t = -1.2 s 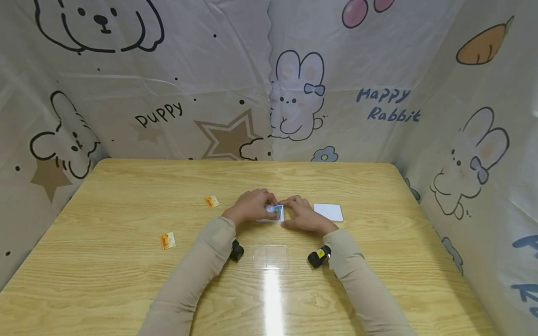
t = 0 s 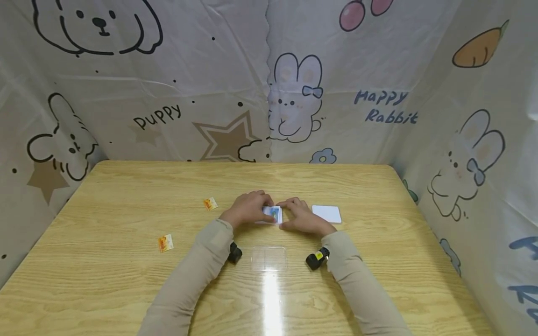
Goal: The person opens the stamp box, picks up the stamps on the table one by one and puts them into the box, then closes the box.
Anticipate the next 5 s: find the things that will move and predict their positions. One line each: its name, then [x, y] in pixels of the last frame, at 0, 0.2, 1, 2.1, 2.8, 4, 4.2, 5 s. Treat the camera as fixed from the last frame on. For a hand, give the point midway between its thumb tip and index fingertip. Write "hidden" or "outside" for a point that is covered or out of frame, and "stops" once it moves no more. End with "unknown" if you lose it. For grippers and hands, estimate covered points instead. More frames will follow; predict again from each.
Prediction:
left hand: [274, 213] [274, 213] [273, 213] [260, 202] [230, 197] [213, 202] stops

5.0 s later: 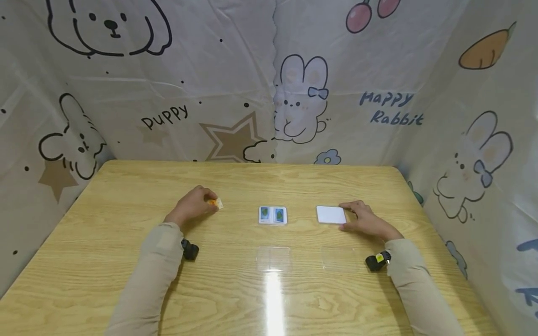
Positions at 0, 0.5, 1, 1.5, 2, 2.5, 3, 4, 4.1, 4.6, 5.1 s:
orange and yellow stamp: [215, 203] [216, 204] [217, 203] [229, 193] [259, 191] [290, 198] [314, 206] [325, 213] stops
left hand: [218, 203] [220, 204] [220, 203] [233, 195] [262, 193] [291, 199] [313, 206] [323, 212] [323, 212] [322, 206] [305, 202]

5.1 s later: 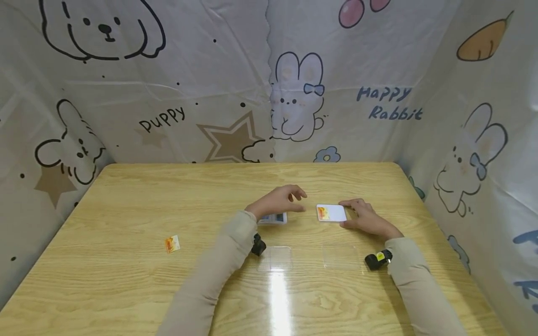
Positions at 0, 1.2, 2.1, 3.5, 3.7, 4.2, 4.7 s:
orange and yellow stamp: [172, 244] [172, 244] [172, 244] [172, 243] [173, 242] [185, 234] [217, 211]
left hand: [304, 201] [209, 205] [171, 232] [175, 241] [177, 240] [188, 232] [220, 211]

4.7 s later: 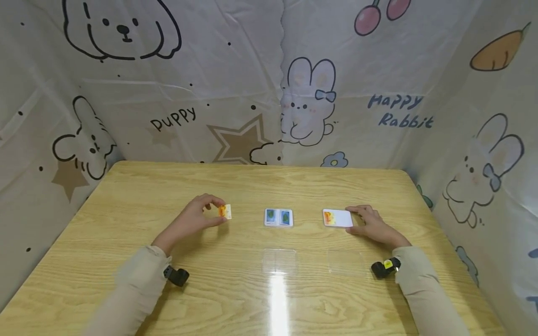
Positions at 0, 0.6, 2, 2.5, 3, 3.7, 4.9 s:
orange and yellow stamp: [224, 212] [273, 198] [342, 212] [346, 215] stops
left hand: [227, 212] [274, 198] [343, 211] [346, 215] [345, 217] [340, 206] [303, 201]

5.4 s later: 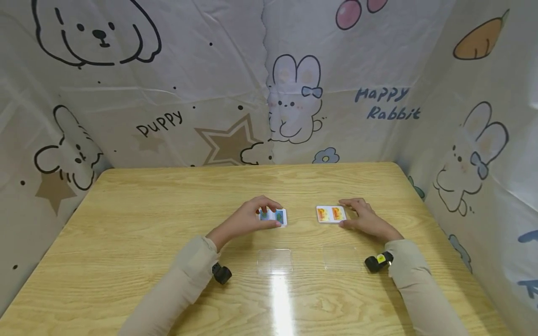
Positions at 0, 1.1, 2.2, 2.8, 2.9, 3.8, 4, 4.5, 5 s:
clear plastic box lid: [343, 258] [343, 258] [343, 258] [342, 257] [343, 256] [344, 259] [343, 250] [340, 227] [333, 215]
left hand: [280, 216] [308, 242] [334, 241] [334, 251] [335, 252] [337, 257] [337, 248] [332, 224] [327, 211]

